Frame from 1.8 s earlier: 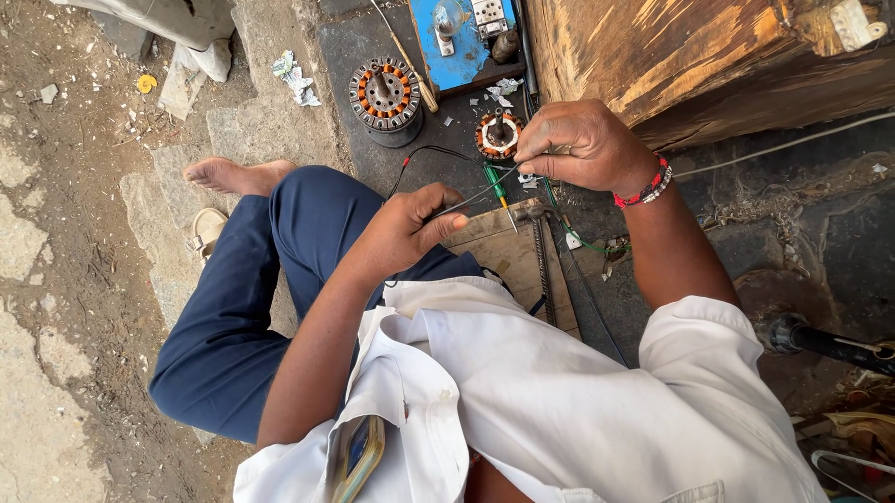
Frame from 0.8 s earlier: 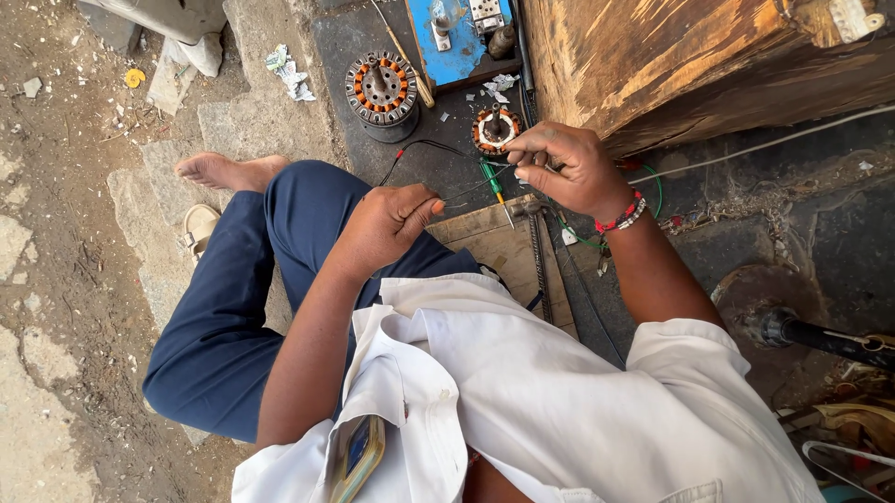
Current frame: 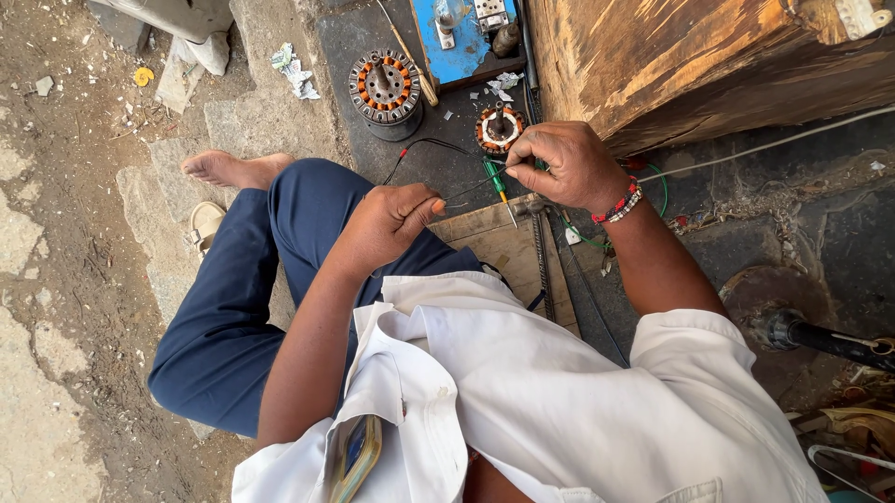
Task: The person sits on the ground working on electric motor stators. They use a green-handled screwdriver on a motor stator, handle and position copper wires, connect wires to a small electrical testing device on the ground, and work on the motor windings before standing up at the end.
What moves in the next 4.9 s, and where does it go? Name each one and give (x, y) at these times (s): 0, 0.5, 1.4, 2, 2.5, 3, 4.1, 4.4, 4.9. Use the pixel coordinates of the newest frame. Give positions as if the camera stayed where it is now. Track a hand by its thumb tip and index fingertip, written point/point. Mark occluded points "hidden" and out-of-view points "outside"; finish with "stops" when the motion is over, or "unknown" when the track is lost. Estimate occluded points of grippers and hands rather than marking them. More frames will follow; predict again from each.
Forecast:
thin black wire with red tape: (468, 191) (455, 136) (350, 217) (491, 204) (481, 211) (470, 204) (684, 202) stops
green wire: (664, 189) (664, 189) (664, 189) (777, 230) (789, 254) stops
left hand: (445, 206)/(438, 209) (442, 151)/(450, 164) (241, 106)/(278, 104) (401, 146)/(413, 147) (426, 160)/(438, 163) (428, 161)/(439, 162) (323, 233)/(338, 221) (242, 300)/(258, 283) (163, 382)/(182, 357)
right hand: (508, 172)/(515, 163) (536, 133)/(537, 120) (525, 171)/(524, 162) (698, 227)/(694, 218) (552, 214)/(553, 199) (476, 235)/(476, 214) (523, 189)/(521, 175) (521, 183)/(531, 174) (494, 184)/(507, 171)

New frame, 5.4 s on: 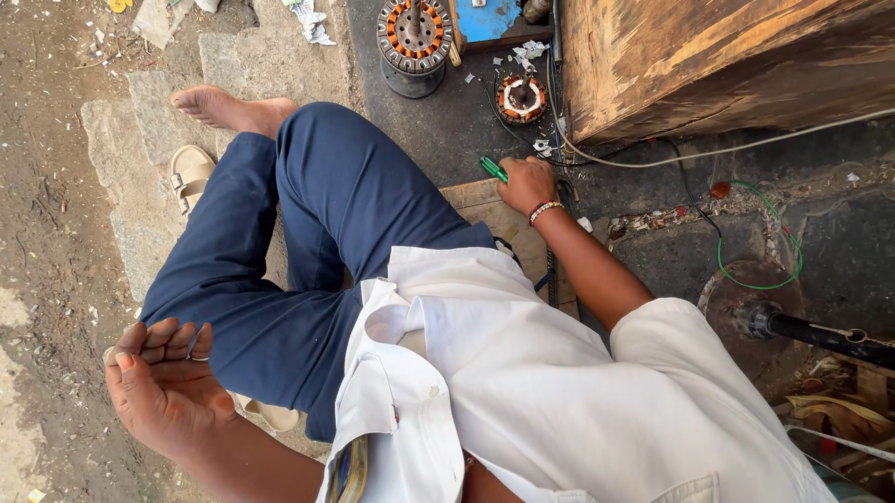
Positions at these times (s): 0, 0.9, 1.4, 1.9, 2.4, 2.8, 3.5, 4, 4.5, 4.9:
left hand: (122, 364)/(141, 334) (113, 347)/(126, 325) (175, 220)/(181, 203) (222, 45)/(216, 39) outside (106, 149)/(115, 108) (138, 225)/(161, 185) (173, 223)/(205, 186) outside outside
right hand: (497, 178)/(501, 167) (507, 135)/(518, 116) (471, 208)/(474, 231) (470, 202)/(465, 230) (469, 246)/(473, 268) (454, 244)/(456, 266) (459, 231)/(467, 255) (435, 218)/(469, 224) (352, 321)/(397, 307) (377, 334)/(391, 326)

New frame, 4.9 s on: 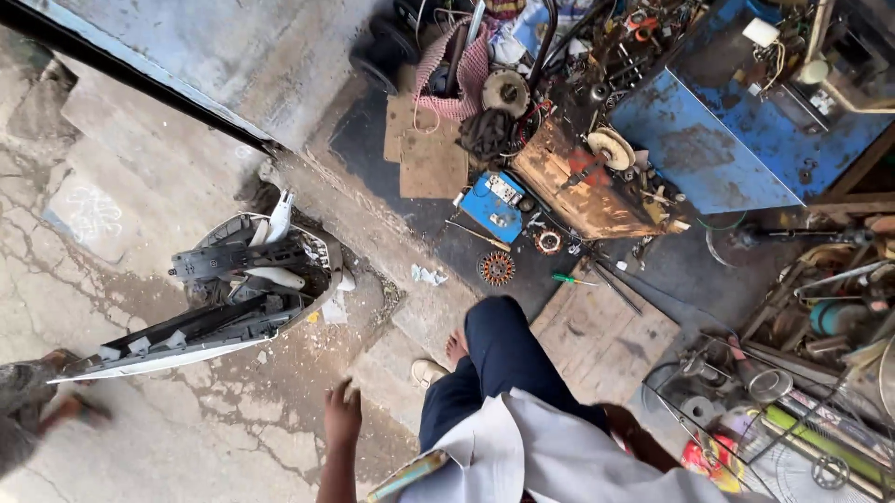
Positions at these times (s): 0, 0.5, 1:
left hand: (359, 381)/(349, 367) (262, 223)/(261, 201) (228, 26)/outside
right hand: (582, 402)/(580, 392) (519, 291)/(511, 287) (500, 224)/(494, 219)

